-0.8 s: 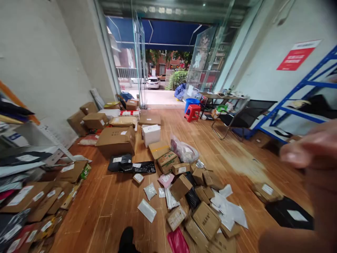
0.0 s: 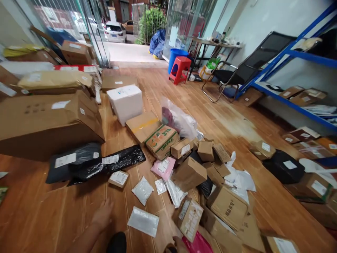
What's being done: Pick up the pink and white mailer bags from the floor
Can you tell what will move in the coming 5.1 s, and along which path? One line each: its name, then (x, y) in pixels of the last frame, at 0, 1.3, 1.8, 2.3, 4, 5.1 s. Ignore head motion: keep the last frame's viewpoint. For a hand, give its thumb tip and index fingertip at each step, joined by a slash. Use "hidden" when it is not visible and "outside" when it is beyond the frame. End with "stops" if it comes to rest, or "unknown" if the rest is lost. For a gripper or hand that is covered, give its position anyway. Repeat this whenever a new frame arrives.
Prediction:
pink mailer bag: (163, 167) (163, 167) (164, 167) (164, 167) (130, 203) (135, 199)
small flat white labeled mailer: (161, 186) (161, 186) (162, 186) (164, 186) (154, 206) (161, 202)
small puffy white mailer bag: (143, 190) (143, 190) (143, 190) (143, 190) (143, 190) (147, 198)

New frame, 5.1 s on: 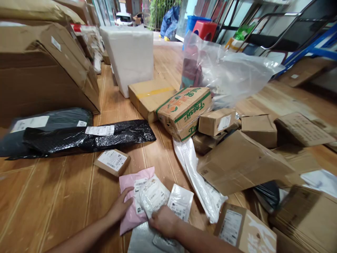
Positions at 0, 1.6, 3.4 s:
pink mailer bag: (134, 197) (132, 201) (125, 193)
small flat white labeled mailer: (178, 207) (184, 196) (135, 196)
small puffy white mailer bag: (154, 197) (132, 199) hidden
rectangular white bubble mailer: (147, 241) (144, 234) (124, 202)
left hand: (132, 196)/(131, 188) (131, 210)/(131, 212) (125, 192)/(133, 196)
right hand: (154, 224)/(156, 223) (161, 224)/(161, 227) (132, 208)/(132, 189)

